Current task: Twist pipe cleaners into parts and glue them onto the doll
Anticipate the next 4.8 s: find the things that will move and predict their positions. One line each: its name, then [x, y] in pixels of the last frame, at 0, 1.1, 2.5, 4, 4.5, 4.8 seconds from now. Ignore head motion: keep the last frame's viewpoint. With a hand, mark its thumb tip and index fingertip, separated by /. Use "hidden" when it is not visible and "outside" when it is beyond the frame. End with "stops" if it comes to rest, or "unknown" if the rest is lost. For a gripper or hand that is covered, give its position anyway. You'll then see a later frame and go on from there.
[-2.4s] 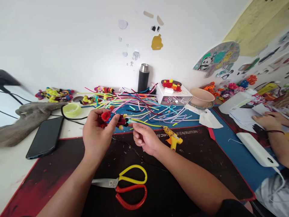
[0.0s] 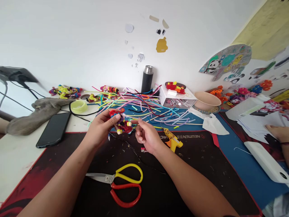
multicolored pipe cleaner doll: [121, 124] [121, 125] [74, 106] hidden [107, 119] [107, 120]
left hand: [123, 114]/[121, 113] [124, 116]/[124, 114] [66, 94]/[61, 98] unknown
right hand: [137, 117]/[132, 123] [128, 126]/[130, 130] [131, 124]/[128, 128] [135, 122]/[134, 130] [129, 140]/[123, 138] [129, 140]/[126, 142]

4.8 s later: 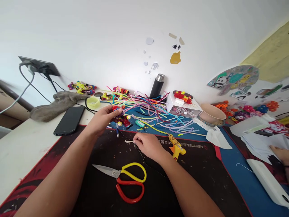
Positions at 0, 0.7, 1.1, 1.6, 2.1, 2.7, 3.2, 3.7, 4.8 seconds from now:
multicolored pipe cleaner doll: [121, 119] [121, 124] [122, 124] [122, 125] [123, 125] [123, 123] [100, 108] [100, 124] [101, 127]
short white stick: [130, 142] [139, 134] [139, 134] [138, 133] [141, 128] [146, 126] [148, 130] [148, 131] [144, 134]
left hand: [125, 109]/[122, 111] [129, 116]/[124, 118] [129, 117]/[125, 118] [131, 118]/[126, 118] [131, 118]/[128, 118] [127, 116]/[123, 116] [104, 101]/[99, 102] [106, 117]/[102, 116] [107, 119]/[103, 120]
right hand: [136, 140]/[133, 142] [141, 127]/[141, 129] [140, 134]/[139, 133] [141, 133]/[139, 133] [138, 130]/[141, 132] [145, 124]/[147, 127] [146, 127]/[147, 131] [146, 129]/[147, 132] [143, 132]/[145, 135]

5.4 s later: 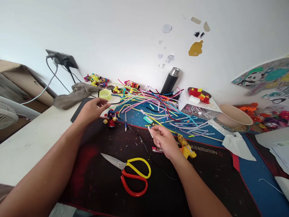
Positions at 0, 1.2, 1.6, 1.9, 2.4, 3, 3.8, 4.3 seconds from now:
short white stick: [150, 131] [151, 124] [152, 123] [154, 123] [153, 123] [153, 123] [157, 127] [150, 113]
left hand: [113, 105]/[108, 104] [154, 124]/[151, 124] [153, 121]/[149, 121] [156, 120]/[150, 122] [154, 121]/[149, 123] [155, 120]/[146, 124] [157, 125]/[153, 126] [150, 116]/[144, 121]
right hand: [149, 129]/[151, 132] [153, 125]/[152, 125] [154, 125]/[152, 127] [155, 124]/[154, 126] [156, 124]/[155, 127] [157, 123]/[156, 128] [161, 121]/[160, 131] [167, 117]/[167, 128]

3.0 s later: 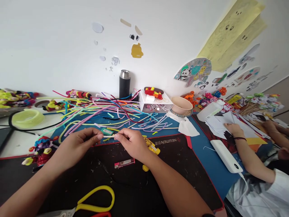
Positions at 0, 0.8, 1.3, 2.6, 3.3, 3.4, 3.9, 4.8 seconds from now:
short white stick: [108, 137] [113, 140] [102, 127] [113, 137] [89, 120] [93, 120] [113, 134] [104, 129]
left hand: [106, 135]/[101, 141] [109, 140]/[109, 141] [102, 131]/[97, 138] [109, 139]/[107, 143] [90, 122]/[87, 129] [92, 124]/[89, 130] [108, 136]/[107, 137] [98, 131]/[101, 132]
right hand: [114, 135]/[114, 140] [117, 132]/[120, 143] [121, 126]/[126, 137] [117, 131]/[117, 139] [132, 119]/[138, 134] [122, 127]/[127, 140] [115, 136]/[113, 132] [117, 132]/[120, 137]

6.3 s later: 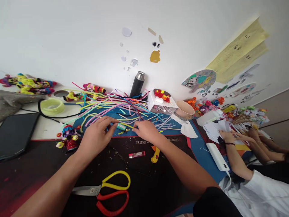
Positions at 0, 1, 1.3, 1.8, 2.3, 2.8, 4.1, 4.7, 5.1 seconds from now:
long yellow pipe cleaner: [131, 127] [134, 117] [130, 121] [119, 128] [104, 119] [114, 124] [107, 121] [108, 118] [110, 124]
left hand: [117, 123]/[119, 125] [129, 132]/[127, 135] [120, 121]/[120, 120] [128, 126]/[128, 126] [113, 114]/[112, 117] [123, 120]/[122, 123] [127, 124]/[123, 129] [130, 129]/[125, 132] [128, 126]/[127, 127]
right hand: [133, 129]/[134, 128] [137, 110]/[138, 114] [138, 116]/[140, 121] [128, 126]/[129, 128] [141, 118]/[140, 124] [137, 122]/[136, 125] [131, 128]/[131, 132] [124, 138]/[124, 141] [133, 125]/[132, 132]

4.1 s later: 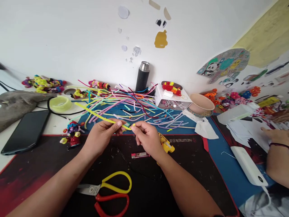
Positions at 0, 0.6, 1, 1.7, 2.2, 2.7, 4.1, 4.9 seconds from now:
long yellow pipe cleaner: [103, 118] [106, 115] [106, 121] [103, 117] [109, 123] [126, 116] [134, 118] [111, 122]
left hand: [126, 122]/[124, 127] [130, 127]/[126, 130] [126, 124]/[128, 125] [127, 124]/[125, 127] [131, 129]/[130, 133] [130, 131]/[128, 134] [130, 132]/[129, 137] [132, 131]/[129, 130]
right hand: [131, 126]/[133, 131] [125, 137]/[125, 140] [134, 123]/[134, 130] [129, 130]/[129, 133] [133, 124]/[134, 129] [128, 135]/[129, 141] [125, 139]/[129, 145] [131, 129]/[131, 134]

